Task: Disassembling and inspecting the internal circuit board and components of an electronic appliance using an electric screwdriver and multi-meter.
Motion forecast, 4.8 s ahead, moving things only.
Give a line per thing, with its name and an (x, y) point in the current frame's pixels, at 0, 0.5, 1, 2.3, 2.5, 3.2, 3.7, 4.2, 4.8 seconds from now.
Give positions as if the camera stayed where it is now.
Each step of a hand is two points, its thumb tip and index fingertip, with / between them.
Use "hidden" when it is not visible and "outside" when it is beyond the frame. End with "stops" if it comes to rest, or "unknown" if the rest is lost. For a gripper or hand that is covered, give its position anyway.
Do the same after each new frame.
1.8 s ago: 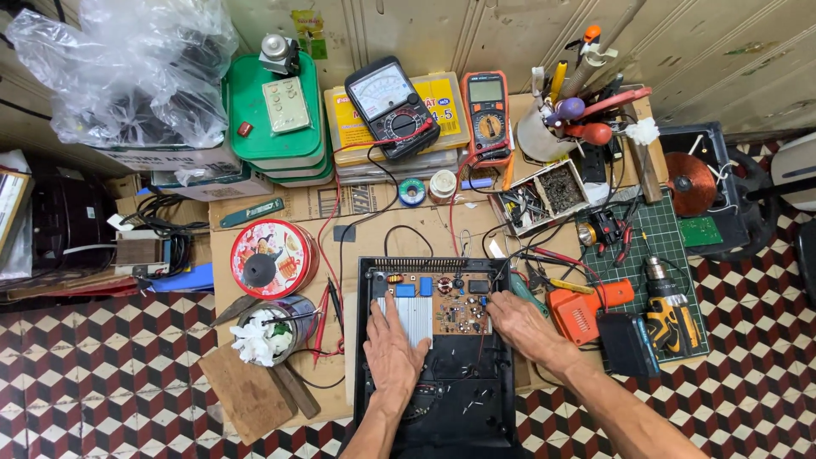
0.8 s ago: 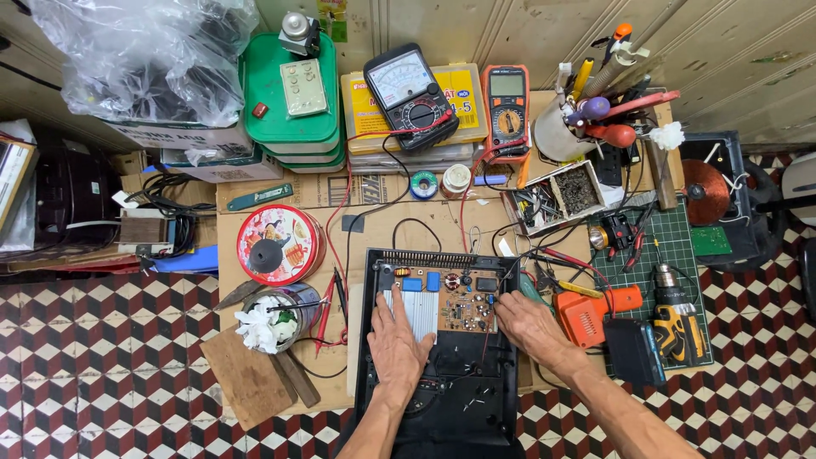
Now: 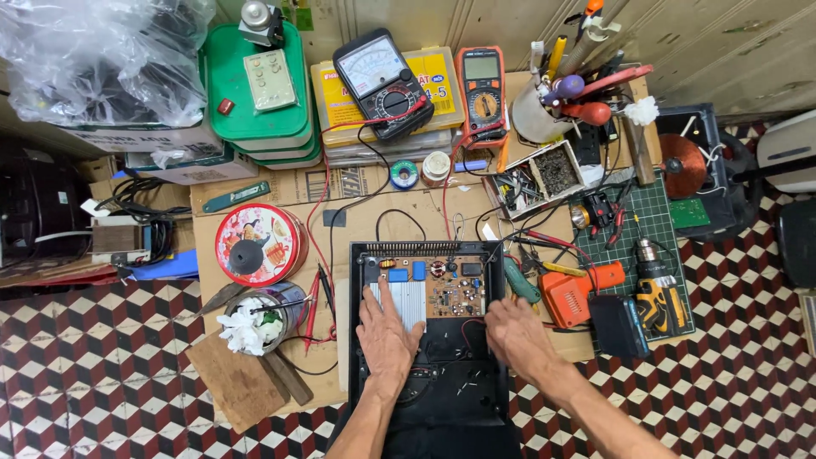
circuit board with silver heatsink: (430, 291) (427, 290) (422, 290) (415, 289) (409, 294) (409, 287) stops
yellow and black cordless drill: (655, 301) (655, 301) (655, 301) (655, 301) (654, 307) (759, 334) (611, 349) (536, 356) (527, 354)
left hand: (421, 329)/(377, 279) (423, 320)/(366, 270) (395, 287)/(381, 286) (448, 355)/(432, 314) (471, 366)/(456, 322) (489, 332)/(482, 316) (473, 326)/(466, 326) (455, 327)/(447, 317) (461, 325)/(446, 314)
right hand: (490, 331)/(495, 330) (508, 312)/(506, 314) (510, 307)/(503, 297) (649, 343)/(639, 349) (632, 320)/(626, 321) (679, 320)/(676, 322) (578, 356)/(577, 328) (528, 360)/(525, 331) (524, 359)/(522, 335)

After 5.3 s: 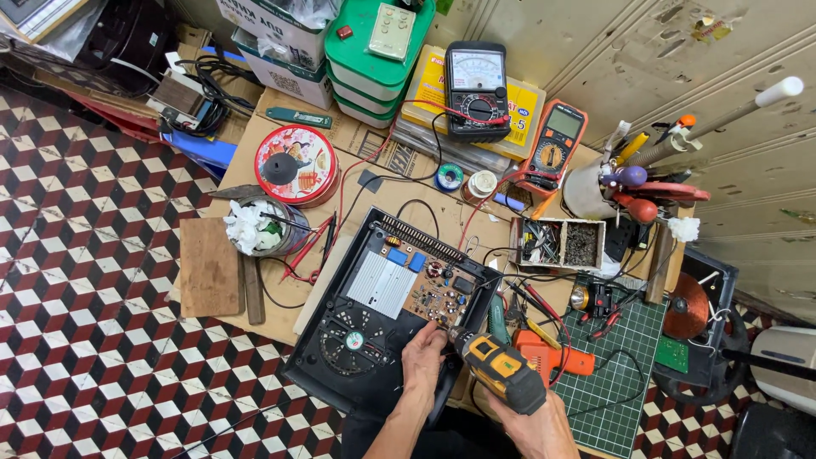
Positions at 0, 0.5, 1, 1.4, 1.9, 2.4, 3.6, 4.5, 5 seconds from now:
yellow and black cordless drill: (502, 371) (487, 351) (487, 363) (497, 376) (556, 436) outside (621, 403) (636, 418) (636, 418)
left hand: (442, 335)/(434, 324) (435, 333)/(434, 323) (438, 331)/(433, 324) (438, 337)/(438, 330) (426, 348)/(431, 346) (483, 355)/(490, 354) (419, 319)/(379, 254) (418, 294)/(374, 242) (380, 276)/(379, 262)
right hand: (489, 396)/(495, 374) (471, 374)/(478, 348) (470, 386)/(478, 359) (478, 400)/(484, 364) (525, 456)/(530, 423) outside (564, 453)/(569, 445) (475, 330)/(474, 320) (483, 338)/(485, 324)

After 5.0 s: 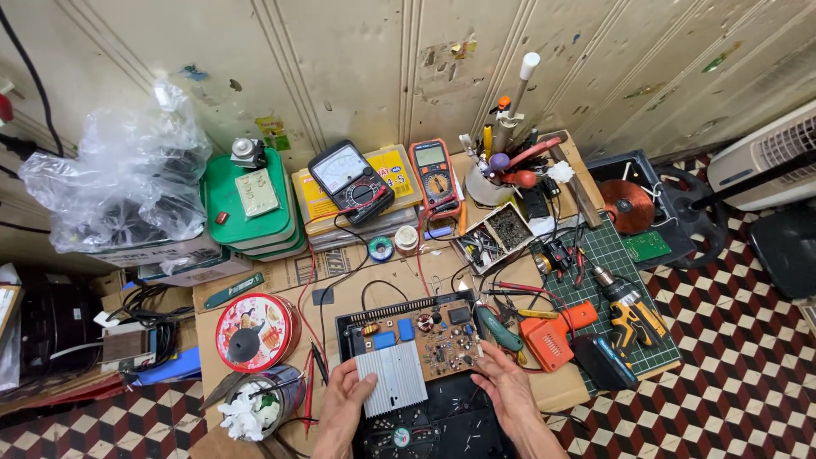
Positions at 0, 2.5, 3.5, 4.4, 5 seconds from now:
circuit board with silver heatsink: (416, 353) (376, 380) (412, 389) (414, 379) (431, 369)
left hand: (371, 377)/(363, 364) (305, 443)/(307, 413) (306, 440)/(302, 388) (309, 423)/(329, 383) (387, 408)/(401, 362)
right hand: (483, 359)/(478, 345) (483, 387)/(452, 362) (511, 384)/(487, 369) (503, 397)/(478, 395) outside/(439, 344)

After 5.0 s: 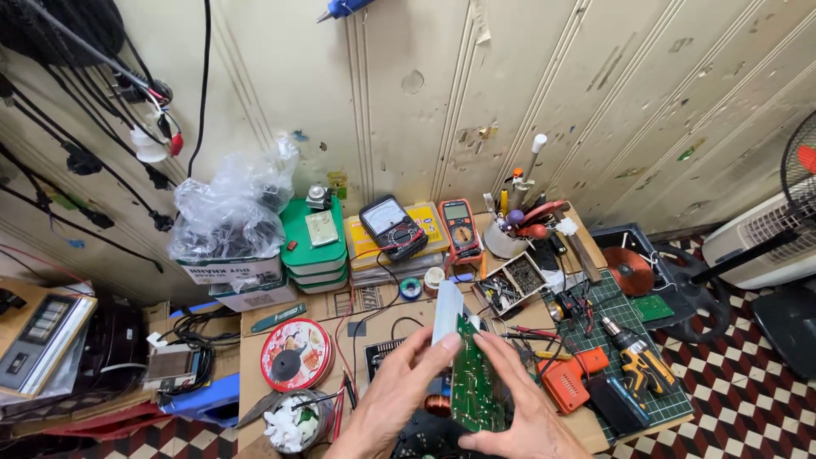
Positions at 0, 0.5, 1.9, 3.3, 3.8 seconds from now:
circuit board with silver heatsink: (469, 363) (477, 379) (467, 407) (464, 410) (475, 410)
left hand: (453, 346)/(455, 331) (473, 404)/(461, 364) (484, 439)/(486, 406) (494, 446)/(496, 412) (469, 453)/(463, 412)
right hand: (467, 444)/(479, 335) (559, 382)/(522, 357) (534, 396)/(490, 384) (530, 401)/(490, 386) (537, 387)/(478, 382)

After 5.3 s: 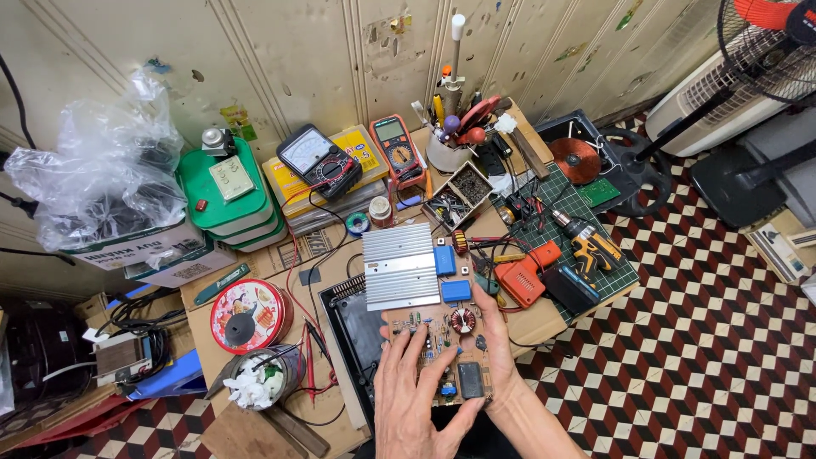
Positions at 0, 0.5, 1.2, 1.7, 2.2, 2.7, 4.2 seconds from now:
circuit board with silver heatsink: (426, 316) (431, 316) (428, 298) (418, 310) (413, 313) (406, 316) (413, 313)
left hand: (477, 401)/(449, 347) (468, 403)/(449, 355) (448, 382)/(421, 320) (421, 389)/(417, 335) (413, 364)/(420, 341) (408, 380)/(412, 344) (420, 374)/(419, 343)
right hand: (476, 282)/(408, 282) (476, 279)/(409, 288) (432, 292)/(441, 269) (464, 275)/(443, 273) (472, 280)/(447, 283) (466, 280)/(444, 284) (416, 328)/(435, 283)

